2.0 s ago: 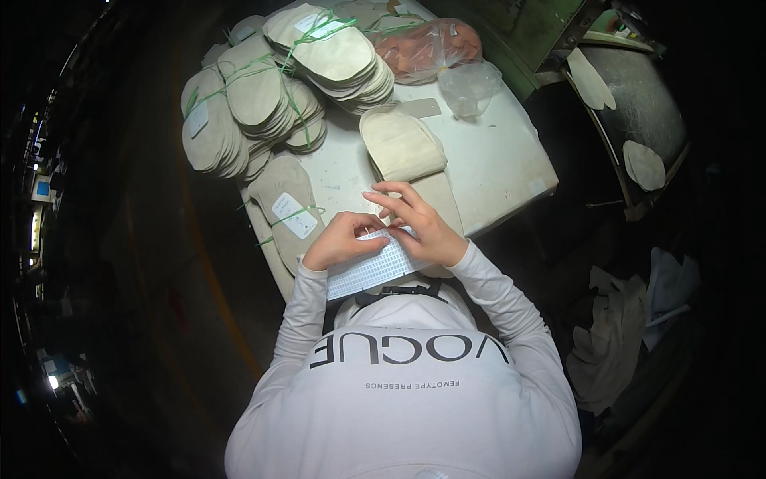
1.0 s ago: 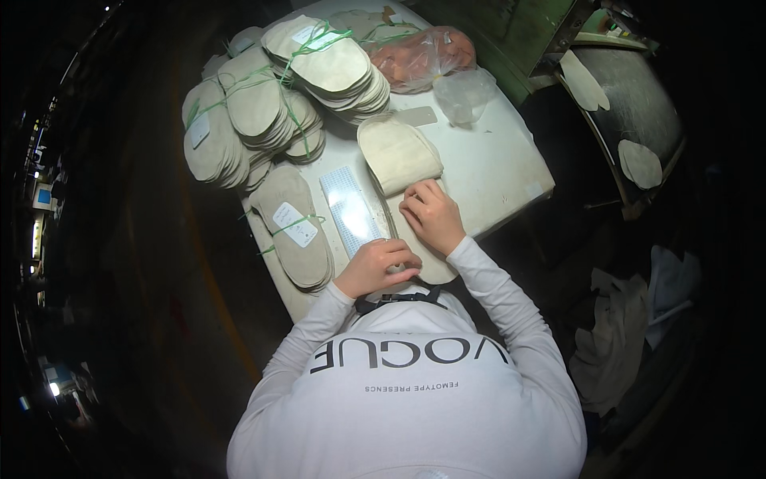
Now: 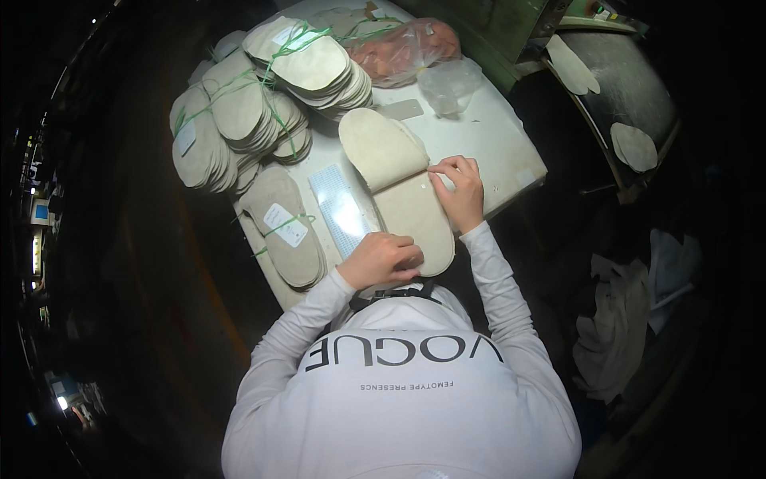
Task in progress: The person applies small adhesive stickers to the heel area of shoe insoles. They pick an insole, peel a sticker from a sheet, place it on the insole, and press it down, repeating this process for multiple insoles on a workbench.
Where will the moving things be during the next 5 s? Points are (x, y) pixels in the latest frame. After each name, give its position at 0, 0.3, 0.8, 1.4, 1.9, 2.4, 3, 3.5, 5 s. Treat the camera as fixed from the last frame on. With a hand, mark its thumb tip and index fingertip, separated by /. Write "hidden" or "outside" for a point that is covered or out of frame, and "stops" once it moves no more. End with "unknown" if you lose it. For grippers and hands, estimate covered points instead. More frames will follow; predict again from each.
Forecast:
left hand: (415, 273)/(413, 260) (416, 269)/(415, 256) (367, 184)/(368, 171) (415, 268)/(413, 259) (365, 190)/(357, 159) (412, 262)/(415, 252) (413, 273)/(413, 259) (380, 208)/(380, 186) (414, 274)/(416, 261)
right hand: (433, 177)/(431, 173) (445, 172)/(444, 166) (449, 176)/(449, 163) (403, 184)/(400, 173) (443, 176)/(441, 164) (437, 170)/(433, 159) (398, 197)/(388, 182) (432, 177)/(427, 167) (436, 168)/(429, 146)

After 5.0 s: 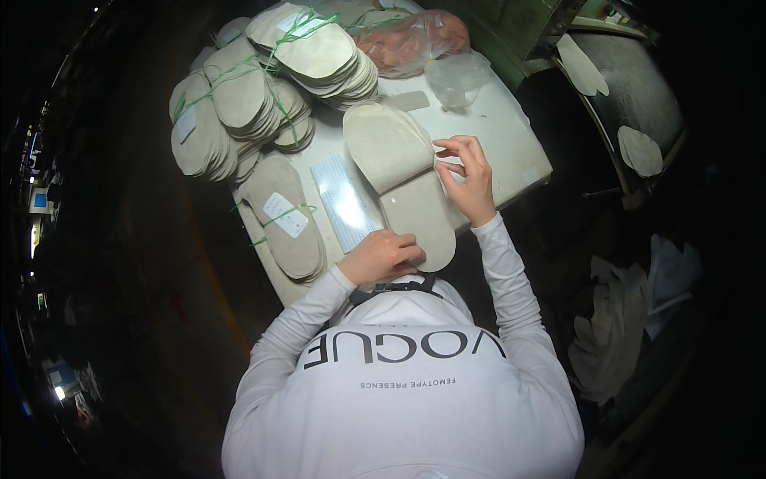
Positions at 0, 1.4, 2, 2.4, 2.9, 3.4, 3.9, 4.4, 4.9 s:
light blue sticker sheet: (342, 205) (342, 205) (346, 202) (324, 204) (360, 243) (375, 245) (374, 251) (372, 256) (373, 261)
untied stack of beige insoles: (405, 183) (405, 183) (399, 185) (396, 170) (401, 181) stops
left hand: (414, 273)/(417, 260) (419, 254)/(416, 252) (342, 214)/(324, 211) (307, 206)/(303, 204) (346, 226)/(344, 221) (359, 229)/(359, 225) (360, 231)/(360, 230) (363, 235)/(363, 233) (363, 239)/(365, 235)
right hand: (441, 167)/(435, 144) (433, 170)/(418, 132) (379, 136)/(406, 119) (384, 106)/(401, 93) (385, 204)/(381, 190) (407, 210)/(407, 201) (395, 218)/(394, 210) (392, 223)/(382, 198) (384, 233)/(363, 208)

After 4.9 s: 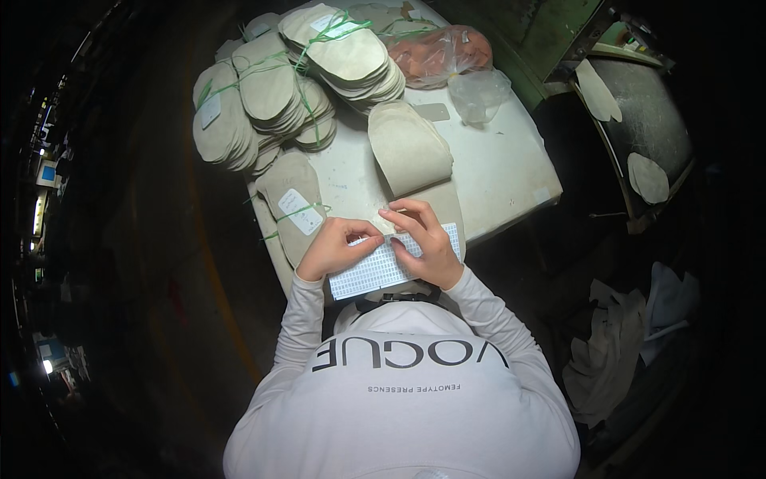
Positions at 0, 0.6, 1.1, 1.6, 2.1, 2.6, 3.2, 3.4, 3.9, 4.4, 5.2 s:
light blue sticker sheet: (388, 263) (362, 214) (336, 194) stops
untied stack of beige insoles: (421, 189) (421, 189) (421, 189) (427, 208) (430, 205) (433, 205) stops
left hand: (377, 242)/(379, 239) (330, 209)/(334, 206) (406, 221)/(380, 211) (420, 242)/(401, 225) (398, 135)/(395, 132) (412, 241)/(411, 232) (427, 288)/(426, 280) (426, 262)/(426, 258) (436, 289)/(434, 277) (424, 282)/(429, 273) (428, 289)/(427, 274)
right hand: (399, 237)/(383, 210) (421, 213)/(427, 176) (465, 195)/(474, 167) (463, 210)/(470, 183) (481, 203)/(487, 187) (420, 225)/(423, 222) (418, 220)/(422, 218) (452, 200)/(454, 196) (454, 209)/(452, 205) (423, 221)/(420, 208) (451, 208)/(449, 195)

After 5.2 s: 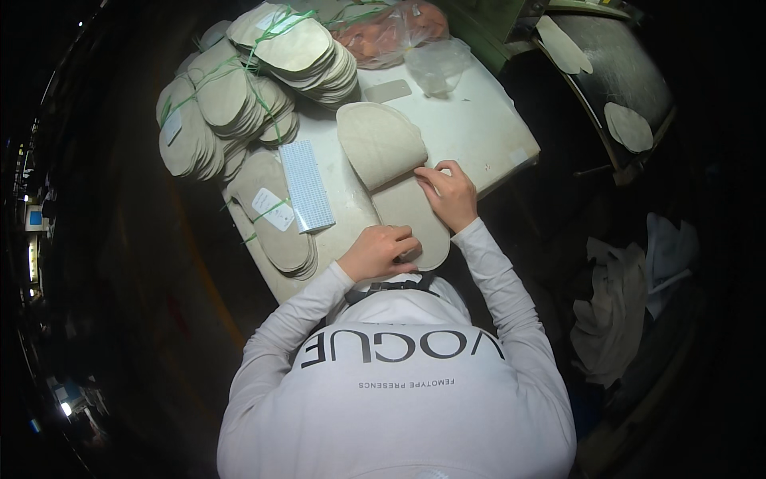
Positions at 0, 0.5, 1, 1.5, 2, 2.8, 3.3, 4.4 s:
left hand: (413, 268)/(409, 252) (416, 264)/(412, 250) (383, 209)/(387, 185) (407, 263)/(405, 257) (409, 264)/(405, 250) (403, 266)/(402, 257) (369, 194)/(369, 180) (411, 261)/(411, 250)
right hand: (423, 182)/(419, 169) (445, 168)/(443, 160) (418, 190)/(413, 178) (416, 179)/(414, 168) (423, 181)/(422, 174) (392, 201)/(377, 190) (448, 159)/(449, 133) (448, 165)/(448, 138)

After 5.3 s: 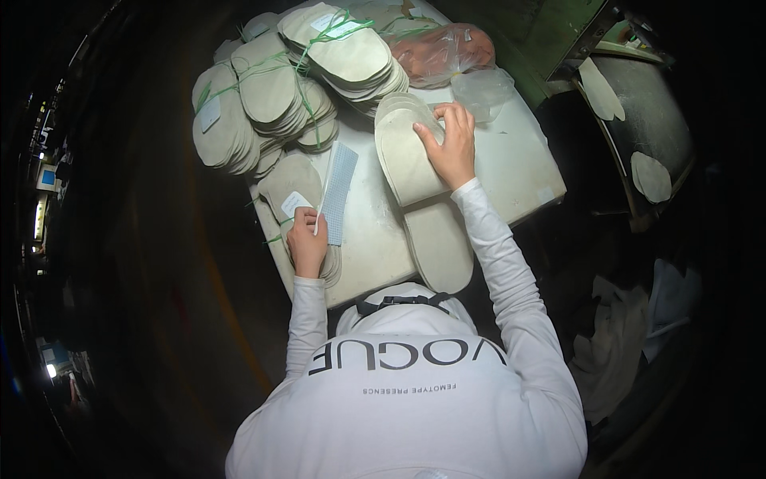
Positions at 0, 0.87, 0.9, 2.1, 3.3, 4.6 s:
light blue sticker sheet: (334, 194) (393, 245) (393, 245) (412, 252) (412, 256) (334, 177)
left hand: (321, 215)/(313, 216) (360, 234)/(361, 229) (360, 234)/(362, 228) (387, 247)/(385, 239) (401, 242)/(400, 239) (314, 207)/(306, 191)
right hand: (415, 131)/(433, 117) (407, 220)/(402, 206) (408, 219)/(404, 205) (407, 236)/(395, 195) (413, 231)/(415, 182) (436, 220)/(431, 212)

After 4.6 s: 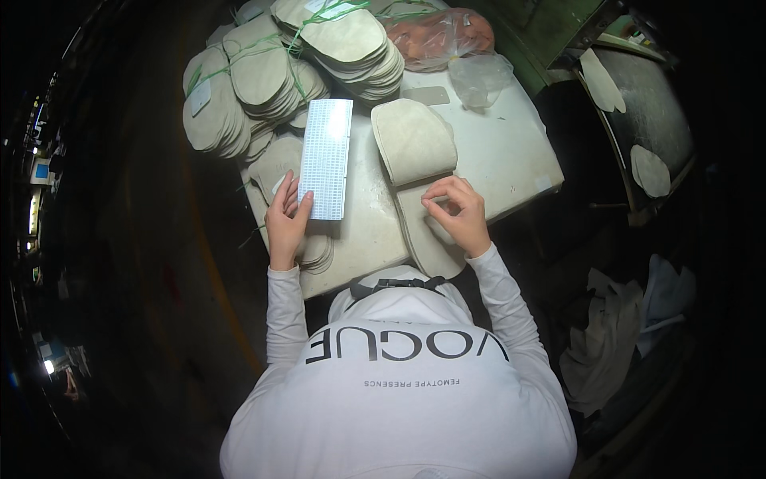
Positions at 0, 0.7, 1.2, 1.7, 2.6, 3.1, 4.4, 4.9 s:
light blue sticker sheet: (326, 159) (356, 170) stops
left hand: (305, 190)/(298, 174) (419, 244)/(424, 238) (428, 270)/(427, 262) (415, 240)/(418, 227) (423, 268)/(425, 258) (396, 200)/(399, 185) (423, 270)/(426, 259) (414, 221)/(416, 214)
right hand: (431, 205)/(426, 196) (457, 187)/(459, 183) (451, 193)/(448, 189) (433, 200)/(432, 189) (447, 193)/(446, 183) (454, 191)/(457, 178) (451, 189)/(451, 184) (439, 205)/(436, 195)

